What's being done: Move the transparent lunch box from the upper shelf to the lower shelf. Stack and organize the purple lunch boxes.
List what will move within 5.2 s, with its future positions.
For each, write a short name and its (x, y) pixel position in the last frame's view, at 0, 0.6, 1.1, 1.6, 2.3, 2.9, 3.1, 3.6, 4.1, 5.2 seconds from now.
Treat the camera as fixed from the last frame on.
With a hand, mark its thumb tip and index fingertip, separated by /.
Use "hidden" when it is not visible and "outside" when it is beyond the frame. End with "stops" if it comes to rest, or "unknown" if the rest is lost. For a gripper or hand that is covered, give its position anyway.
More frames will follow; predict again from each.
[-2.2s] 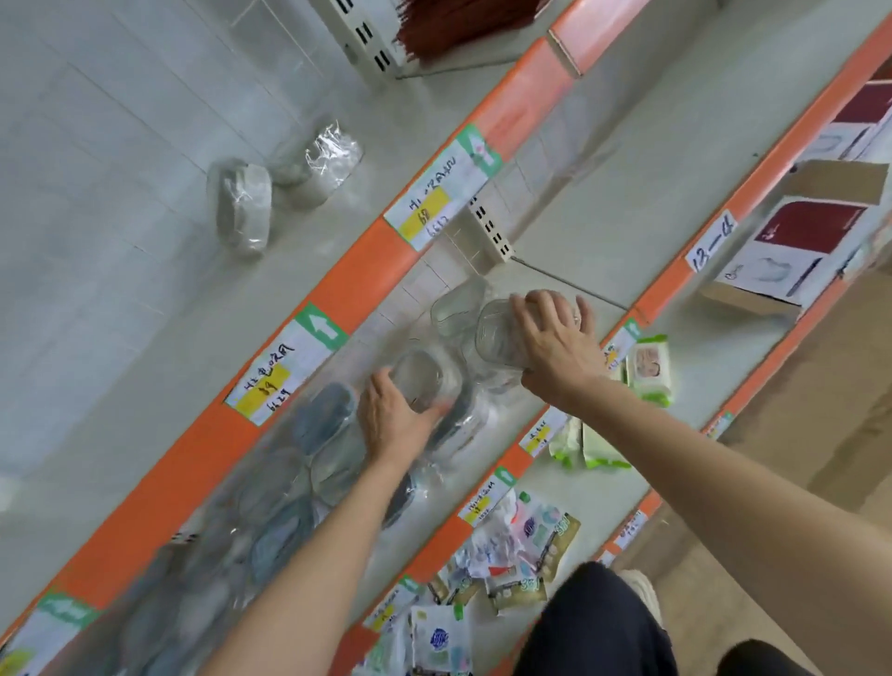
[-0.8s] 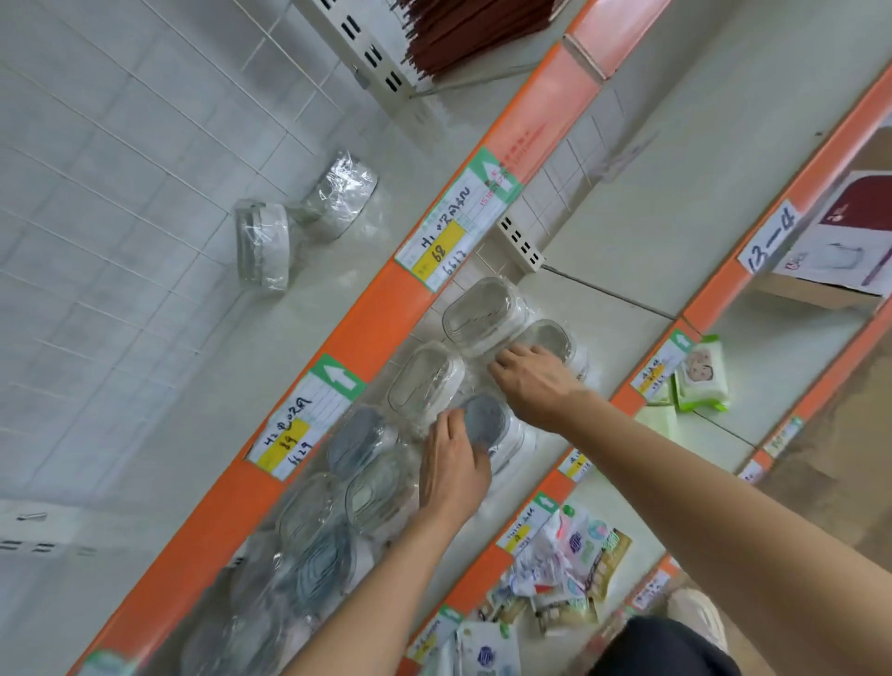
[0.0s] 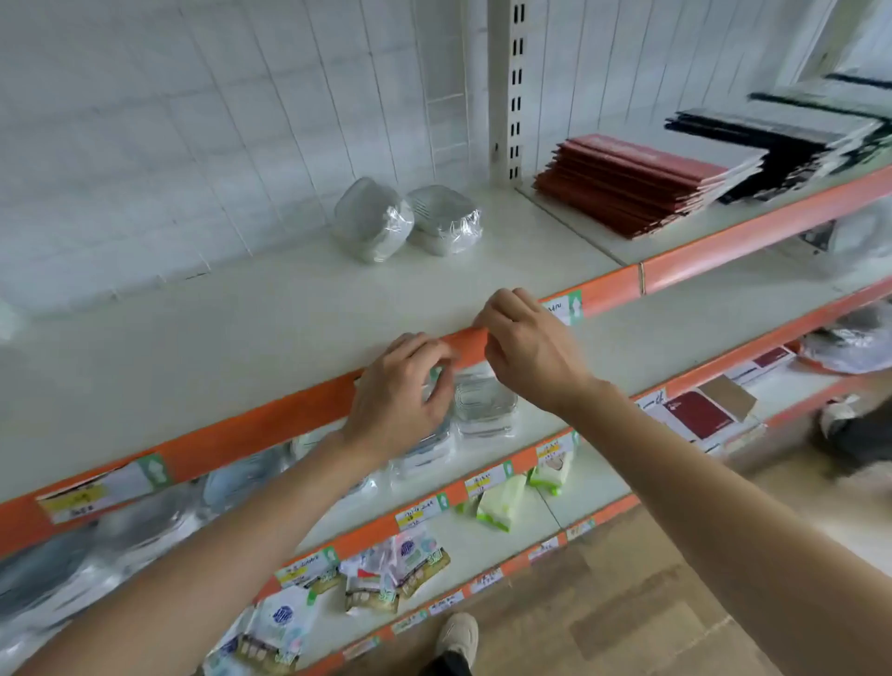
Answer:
transparent lunch box in plastic wrap: (372, 219) (385, 226) (347, 249) (378, 223) (483, 450) (438, 409) (428, 405) (429, 407) (421, 413) hidden
transparent lunch box in plastic wrap: (445, 219) (436, 216) (432, 250) (473, 228) (564, 459) (499, 389) (490, 384) (496, 380) (494, 386) hidden
left hand: (445, 365)/(450, 362) (404, 194)/(383, 171) (356, 252)/(345, 200) (398, 269)/(346, 202) (483, 494)/(454, 411) (432, 431)/(414, 394) (423, 421)/(413, 397) (425, 451)/(421, 402) (405, 519)/(403, 503) outside
right hand: (501, 339)/(488, 335) (417, 238)/(436, 214) (411, 273)/(443, 215) (482, 283)/(503, 210) (571, 495)/(584, 438) (505, 413)/(513, 367) (498, 391)/(489, 365) (485, 409)/(486, 374) (461, 483)/(455, 463) outside

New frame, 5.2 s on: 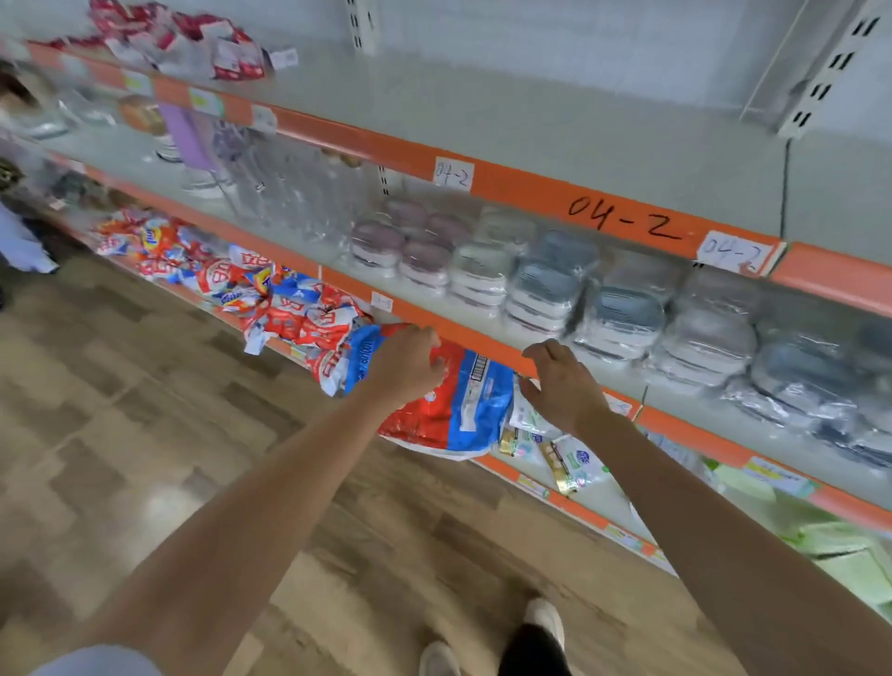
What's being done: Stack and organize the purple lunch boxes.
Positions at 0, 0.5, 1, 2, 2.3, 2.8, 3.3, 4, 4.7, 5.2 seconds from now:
purple-lidded lunch box: (425, 258) (425, 258) (425, 258) (391, 266) (372, 229) (345, 235) stops
purple-lidded lunch box: (446, 230) (446, 230) (446, 230) (446, 230) (446, 230) (446, 230) (435, 227) (371, 202) (350, 213) (337, 227)
left hand: (439, 354)/(435, 341) (362, 281)/(363, 273) (378, 259)/(378, 224) (373, 262)/(386, 232) (360, 264)/(376, 234) (377, 274)/(383, 230) (382, 268)/(385, 227) (376, 261)/(384, 227) (387, 217)/(386, 193) (377, 208)/(365, 187)
right hand: (523, 375)/(525, 348) (404, 287)/(411, 269) (403, 271)/(410, 248) (408, 275)/(414, 240) (397, 226)/(409, 194) (422, 231)/(447, 200) (436, 234)/(453, 215) (395, 196)/(405, 174) (396, 202)/(413, 174) (419, 230)/(440, 211)

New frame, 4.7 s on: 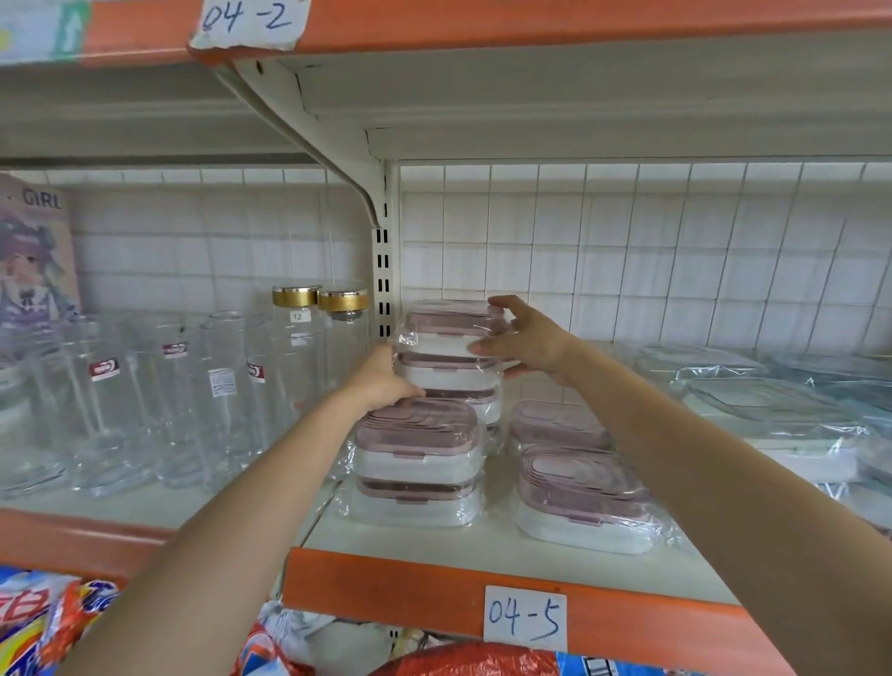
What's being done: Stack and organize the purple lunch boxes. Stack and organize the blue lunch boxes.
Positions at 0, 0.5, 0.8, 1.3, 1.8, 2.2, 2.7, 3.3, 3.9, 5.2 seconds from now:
purple-lidded lunch box: (450, 328) (503, 354) stops
purple-lidded lunch box: (584, 499) (584, 499) (592, 505) (509, 396) (419, 403) (412, 406) (411, 406) (425, 413) stops
purple-lidded lunch box: (559, 424) (559, 424) (559, 424) (559, 424) (559, 463) (568, 449) (486, 316) (413, 355) (420, 350) (434, 360)
left hand: (426, 395)/(412, 357) (433, 362)/(406, 323) (596, 527)/(570, 437) (508, 433)/(492, 342) (414, 421)/(420, 360) (408, 428)/(394, 357) (416, 415)/(365, 342) (393, 358)/(356, 332) (432, 362)/(428, 322) (582, 367)/(562, 329)
right hand: (467, 349)/(482, 304) (523, 399)/(537, 364) (563, 394)/(586, 380) (574, 375)/(600, 372) (549, 490)/(553, 433) (527, 455)/(545, 399) (490, 313)/(506, 292) (424, 355)/(411, 320) (454, 299)/(449, 298) (636, 334)/(612, 332)

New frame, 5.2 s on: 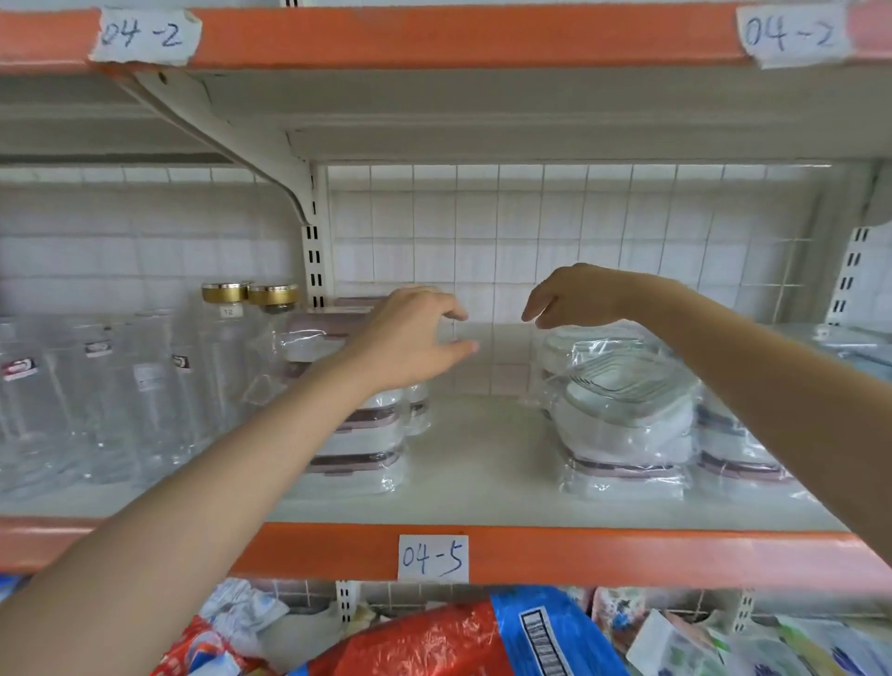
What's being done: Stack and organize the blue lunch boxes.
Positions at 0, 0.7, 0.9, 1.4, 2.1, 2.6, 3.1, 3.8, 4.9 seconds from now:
pale green-lidded lunch box: (624, 390) (513, 398) (497, 451) (489, 449) (493, 463) (493, 463) (493, 463) (497, 460) (503, 415)
pale green-lidded lunch box: (592, 344) (592, 344) (592, 344) (590, 356) (501, 415) (501, 410) (501, 416) (500, 409) (499, 375)
purple-lidded lunch box: (555, 386) (555, 386) (555, 386) (555, 386) (555, 386) (555, 386) (555, 386) (585, 374) (577, 377)
left hand: (481, 341)/(467, 311) (540, 400)/(511, 350) (519, 453)/(509, 399) (496, 455)/(499, 415) (493, 409)/(452, 337) (530, 467)/(519, 377) (505, 466)/(519, 378) (506, 460)/(502, 374) (506, 417)/(500, 352)
right hand: (534, 313)/(518, 313) (623, 358)/(611, 323) (589, 375)/(591, 317) (565, 372)/(578, 338) (469, 425)/(483, 381) (618, 447)/(588, 390) (617, 457)/(591, 383) (552, 349)/(534, 350) (560, 376)/(569, 369)

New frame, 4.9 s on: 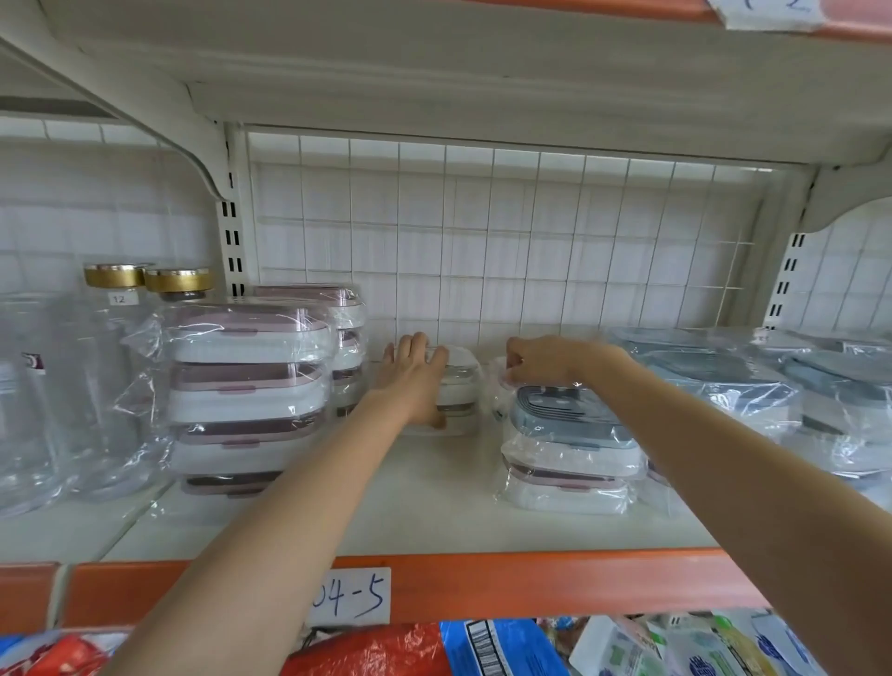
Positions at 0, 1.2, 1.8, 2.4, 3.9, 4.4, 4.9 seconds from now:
blue-lidded lunch box: (571, 431) (494, 391) (448, 328) (438, 303) (523, 370) (537, 386) (562, 396)
purple-lidded lunch box: (519, 383) hidden (538, 392) (538, 383) (408, 446) stops
left hand: (447, 422)/(443, 351) (490, 410)/(463, 372) (452, 340)/(410, 314) (443, 315)/(402, 294) (518, 396)/(488, 318) (479, 411)/(453, 389) (553, 419)/(536, 387)
right hand: (504, 378)/(514, 371) (584, 434)/(548, 408) (518, 389)/(513, 372) (515, 409)/(511, 352) (501, 395)/(493, 320) (524, 404)/(519, 367) (645, 392)/(626, 350)

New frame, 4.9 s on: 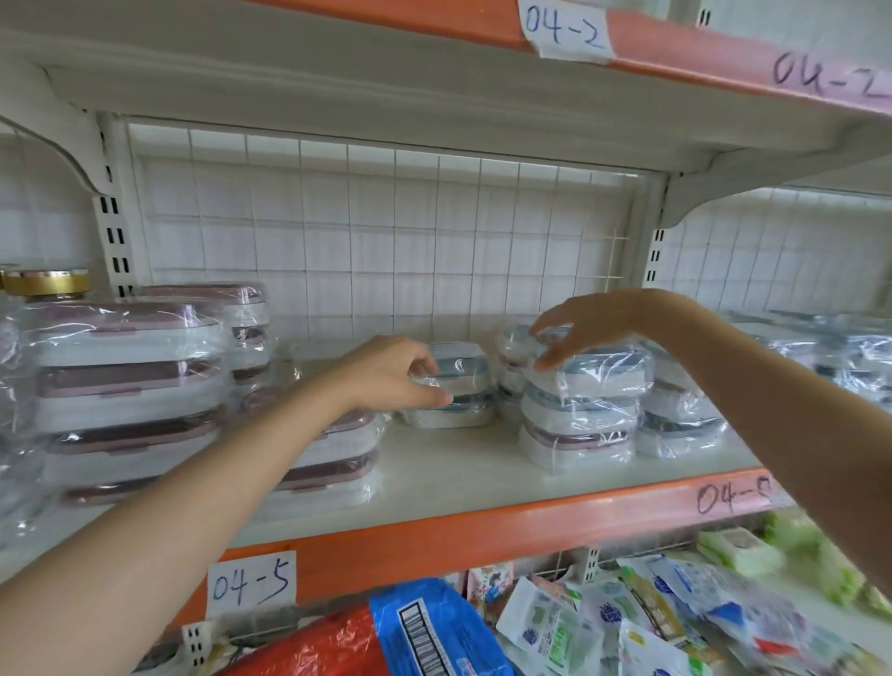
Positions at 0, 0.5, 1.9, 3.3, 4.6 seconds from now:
blue-lidded lunch box: (590, 368) (579, 367) (455, 417) (461, 408) (460, 395)
blue-lidded lunch box: (580, 411) (580, 411) (464, 463) (469, 455) (469, 455)
purple-lidded lunch box: (576, 447) (576, 447) (576, 447) (391, 353) (312, 385)
left hand: (452, 397)/(439, 371) (407, 402)/(397, 376) (389, 399)/(383, 377) (397, 399)/(388, 303) (497, 407)/(470, 374)
right hand: (531, 367)/(519, 333) (569, 402)/(516, 322) (450, 456)/(427, 378) (403, 361)/(412, 303) (542, 363)/(541, 316)

